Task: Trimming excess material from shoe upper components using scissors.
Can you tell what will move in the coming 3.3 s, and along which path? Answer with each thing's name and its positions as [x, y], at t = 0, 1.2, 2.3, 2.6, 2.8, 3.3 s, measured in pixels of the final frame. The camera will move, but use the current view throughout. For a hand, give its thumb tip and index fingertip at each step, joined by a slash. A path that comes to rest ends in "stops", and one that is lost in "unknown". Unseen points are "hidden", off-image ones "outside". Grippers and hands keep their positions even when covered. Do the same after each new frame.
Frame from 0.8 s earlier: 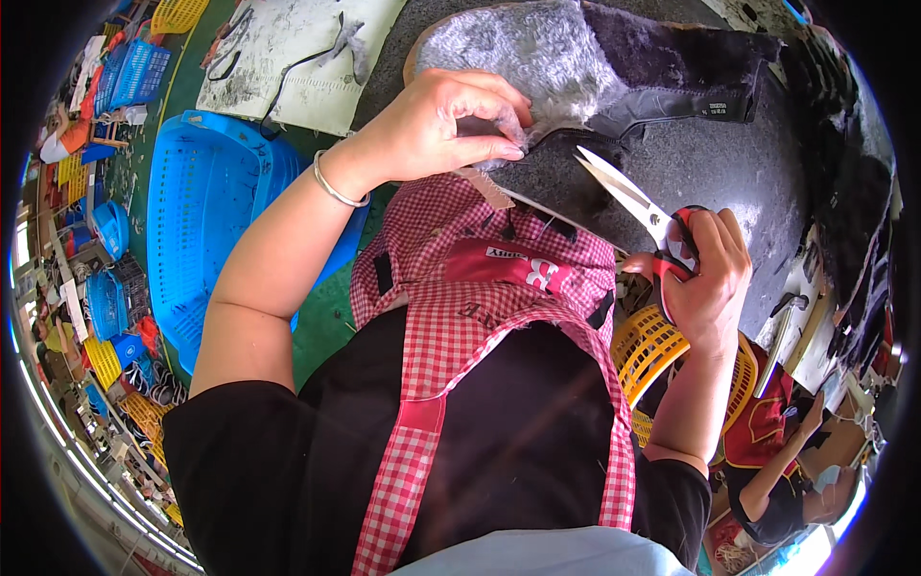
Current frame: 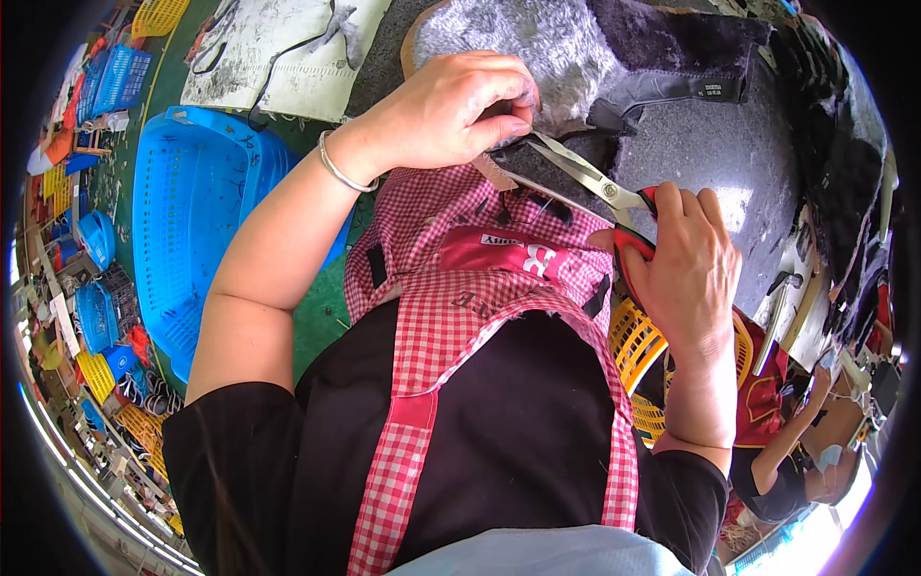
red-and-black handled scissors: [622, 202] [684, 235] [759, 267] [673, 326] [659, 325] [659, 329]
fur-lined boot upper: hidden hidden [654, 129] [658, 145] stops
right hand: [631, 240]/[655, 208] [665, 259]/[703, 252] [737, 250]/[738, 243] [664, 373]/[646, 329] [655, 360]/[630, 333] [679, 360]/[623, 365]

